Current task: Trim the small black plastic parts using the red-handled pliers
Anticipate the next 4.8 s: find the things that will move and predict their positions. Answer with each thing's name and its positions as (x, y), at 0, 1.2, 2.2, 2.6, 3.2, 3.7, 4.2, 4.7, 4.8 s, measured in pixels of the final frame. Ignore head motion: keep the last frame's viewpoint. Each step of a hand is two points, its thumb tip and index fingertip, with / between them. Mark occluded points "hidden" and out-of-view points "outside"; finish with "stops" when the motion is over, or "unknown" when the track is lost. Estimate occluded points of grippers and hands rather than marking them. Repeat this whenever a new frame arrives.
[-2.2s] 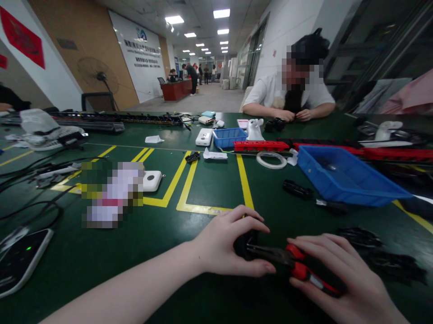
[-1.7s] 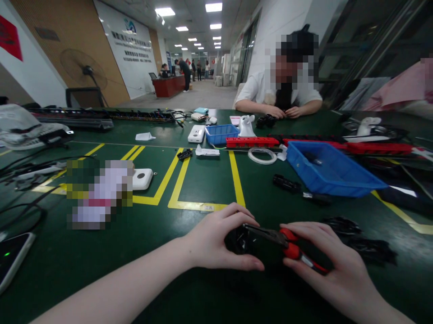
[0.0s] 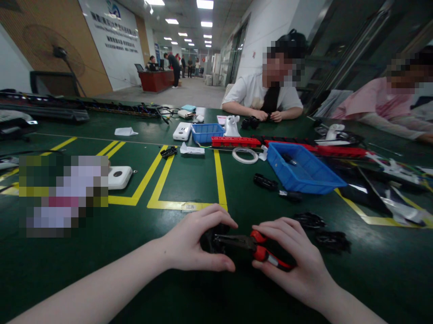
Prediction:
red-handled pliers: (252, 244) (253, 246) (256, 241) (254, 242) (256, 246) (228, 315) (229, 310) (227, 305) (227, 305)
black bundled cable: (213, 240) (213, 237) (212, 238) (212, 232) (214, 225) (214, 225) (247, 211) (206, 237) (206, 237)
left hand: (240, 275)/(239, 229) (238, 272)/(238, 227) (238, 273)/(238, 227) (238, 268)/(238, 219) (230, 241)/(231, 212) (229, 241)/(233, 213) (258, 221)/(261, 195) (314, 242)/(332, 235) (312, 235)/(326, 233)
right hand: (255, 254)/(254, 228) (256, 258)/(253, 229) (257, 254)/(258, 228) (257, 256)/(255, 226) (257, 259)/(259, 228) outside/(232, 283) outside/(231, 279) outside/(228, 275) outside/(228, 275)

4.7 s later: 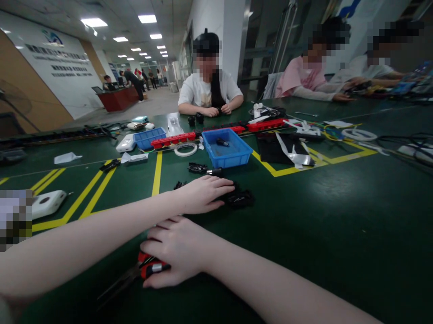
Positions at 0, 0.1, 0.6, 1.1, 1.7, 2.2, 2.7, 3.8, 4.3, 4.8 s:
red-handled pliers: (137, 270) (137, 270) (136, 270) (137, 265) (136, 262) (137, 261) (137, 260) (134, 258) (139, 245) (139, 244)
black bundled cable: (230, 190) (231, 188) (221, 194) (171, 198) (177, 190) stops
left hand: (223, 200)/(236, 190) (222, 195)/(235, 190) (210, 196)/(218, 200) (143, 214)/(156, 214) (132, 221)/(144, 213) (193, 172)/(202, 167) (187, 169)/(198, 164) unknown
right hand: (143, 286)/(146, 248) (143, 283)/(145, 248) (143, 284)/(144, 249) (142, 279)/(145, 243) (143, 274)/(144, 244) (143, 272)/(145, 244) (142, 273)/(144, 244) (142, 270)/(137, 247) (140, 257)/(141, 234) (141, 254)/(142, 232)

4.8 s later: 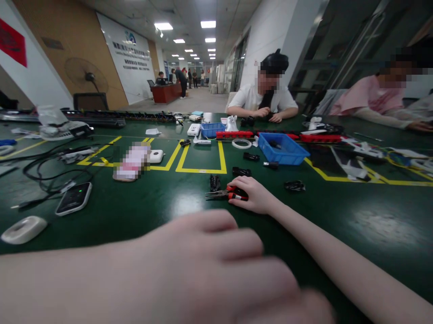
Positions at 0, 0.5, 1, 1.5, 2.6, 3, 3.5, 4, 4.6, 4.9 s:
red-handled pliers: (227, 194) (228, 193) (229, 189) (230, 189) (234, 187) stops
right hand: (230, 200)/(227, 189) (231, 200)/(228, 187) (234, 194)/(233, 176) (235, 194)/(232, 181) (243, 190)/(239, 176) (244, 188)/(238, 171) (245, 186)/(241, 171) (244, 187)/(241, 172) stops

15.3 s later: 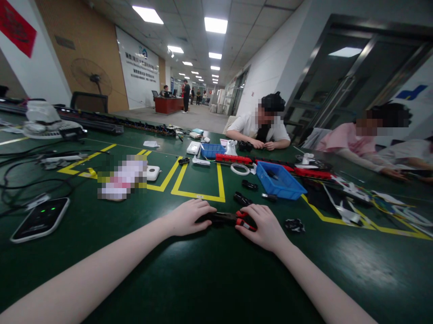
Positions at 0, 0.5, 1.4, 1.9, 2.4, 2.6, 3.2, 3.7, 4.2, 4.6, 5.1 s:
red-handled pliers: (234, 218) (234, 218) (236, 216) (237, 214) (237, 216) (238, 219) (236, 225) (236, 226) (238, 225) stops
black bundled cable: (208, 219) (210, 218) (212, 214) (212, 216) (205, 219) (206, 219) (209, 226) (208, 227) (210, 225) (212, 227) (215, 228)
left hand: (210, 223)/(218, 213) (209, 221)/(218, 213) (206, 213)/(218, 208) (203, 211)/(217, 210) (211, 229)/(217, 217) (213, 229)/(218, 218) (214, 233)/(220, 224) (214, 235)/(218, 227) (217, 233)/(221, 225) (223, 236)/(221, 227) (224, 241)/(221, 227)
right hand: (238, 225)/(240, 214) (238, 224)/(240, 212) (239, 222)/(243, 210) (242, 220)/(245, 207) (242, 221)/(240, 205) (240, 227)/(239, 209) (240, 231)/(239, 214) (239, 233)/(238, 215) (241, 232)/(239, 215) stops

